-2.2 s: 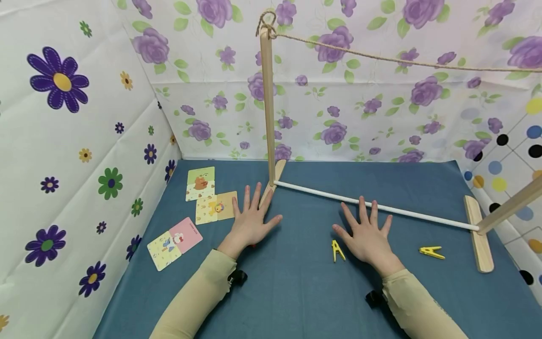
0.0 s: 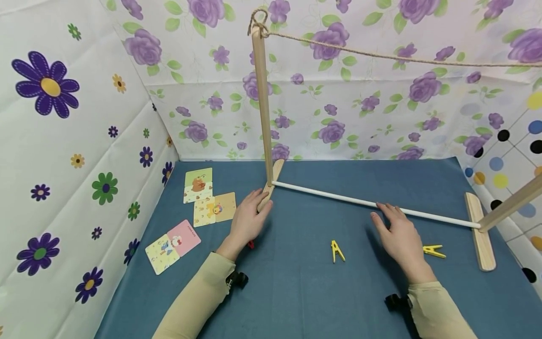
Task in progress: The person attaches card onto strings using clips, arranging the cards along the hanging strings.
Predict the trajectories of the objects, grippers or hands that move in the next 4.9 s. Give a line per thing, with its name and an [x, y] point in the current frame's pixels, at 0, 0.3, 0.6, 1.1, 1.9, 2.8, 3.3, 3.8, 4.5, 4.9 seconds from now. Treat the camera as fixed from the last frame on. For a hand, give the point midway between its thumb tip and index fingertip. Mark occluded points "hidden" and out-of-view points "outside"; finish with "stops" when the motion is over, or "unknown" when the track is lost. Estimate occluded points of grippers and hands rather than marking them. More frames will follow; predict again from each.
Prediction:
left hand: [267, 196] [266, 195] [266, 193] [266, 190] [263, 183] [261, 168] [264, 161] stops
right hand: [369, 207] [381, 206] [398, 207] [426, 209] [469, 213] [502, 215] [511, 211] [508, 207] stops

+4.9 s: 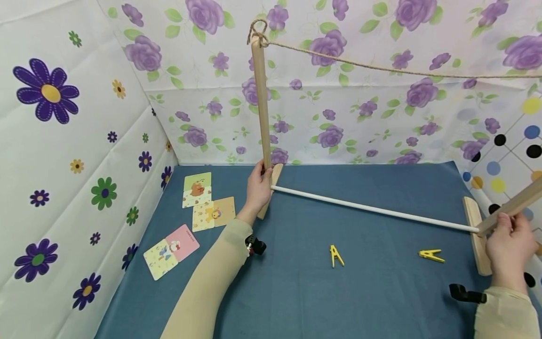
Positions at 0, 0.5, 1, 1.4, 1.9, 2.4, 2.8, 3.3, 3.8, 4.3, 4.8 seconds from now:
wooden rack with string and white crossbar: [371, 208] [371, 208] [371, 209] [370, 207] [365, 205] [359, 204] [354, 201] [351, 198] stops
left hand: [267, 164] [270, 165] [270, 165] [267, 164] [261, 165] [256, 167] [250, 168] stops
right hand: [503, 211] [504, 212] [505, 213] [496, 209] [485, 201] [477, 196] [467, 190] [457, 183] [456, 180] stops

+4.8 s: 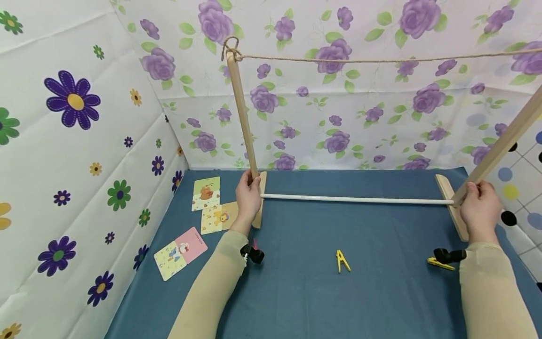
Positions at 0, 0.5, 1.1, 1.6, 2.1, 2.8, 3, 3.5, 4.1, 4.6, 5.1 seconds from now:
left hand: [255, 172] [254, 172] [251, 178] [249, 187] [247, 194] [242, 201] [240, 203] [238, 208] [227, 212] [214, 214] [201, 220]
right hand: [464, 182] [464, 181] [469, 190] [464, 201] [448, 206] [421, 223] [417, 230] [413, 239] [418, 249] [423, 256] [429, 259]

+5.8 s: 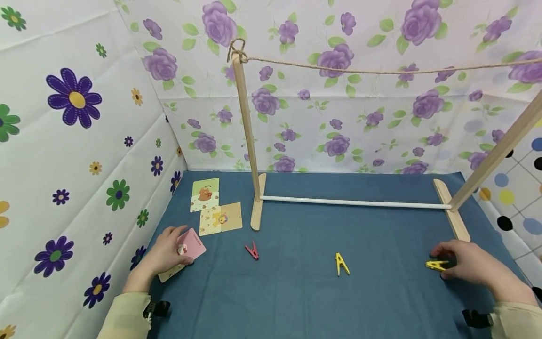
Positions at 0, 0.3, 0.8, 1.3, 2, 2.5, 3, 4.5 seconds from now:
left hand: [191, 241] [188, 246] [184, 248] stops

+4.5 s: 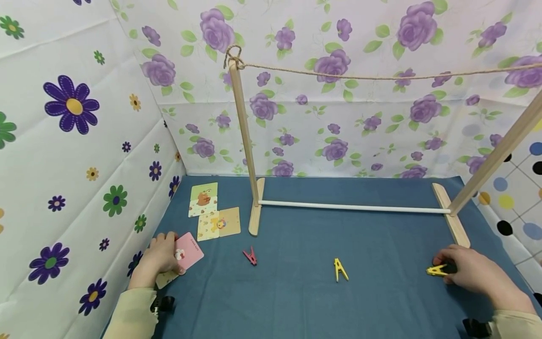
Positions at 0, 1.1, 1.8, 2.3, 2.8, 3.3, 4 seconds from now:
pink cartoon card: [181, 255] [180, 255] [174, 257] [174, 252] [173, 248] [173, 245] [187, 232]
yellow clothespin: [438, 270] [434, 265] [430, 254] [427, 253] [427, 251] [422, 246] [419, 237]
left hand: [180, 252] [177, 248] [170, 241] [169, 238] [168, 236] [165, 235] [178, 227]
right hand: [431, 270] [426, 265] [422, 252] [420, 253] [420, 250] [414, 244] [411, 235]

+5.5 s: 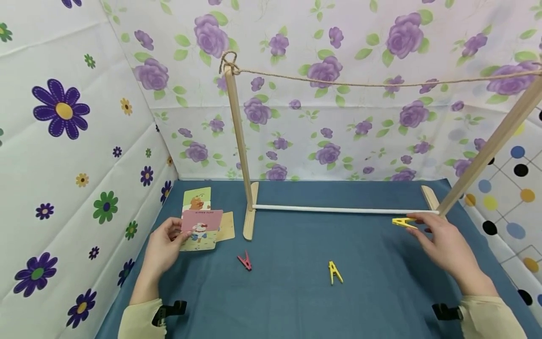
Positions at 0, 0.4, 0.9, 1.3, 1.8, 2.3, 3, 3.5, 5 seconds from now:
pink cartoon card: [200, 231] [206, 230] [212, 230] [216, 231] [223, 228] [232, 226] [252, 224] [265, 222] [277, 191]
yellow clothespin: [405, 222] [402, 219] [397, 217] [395, 215] [390, 204] [389, 200] [378, 196] [367, 191] [356, 153]
left hand: [189, 226] [194, 226] [200, 226] [204, 226] [211, 224] [221, 221] [239, 219] [253, 216] [263, 187]
right hand: [399, 221] [397, 220] [394, 219] [393, 216] [390, 206] [389, 199] [379, 193] [368, 189] [358, 150]

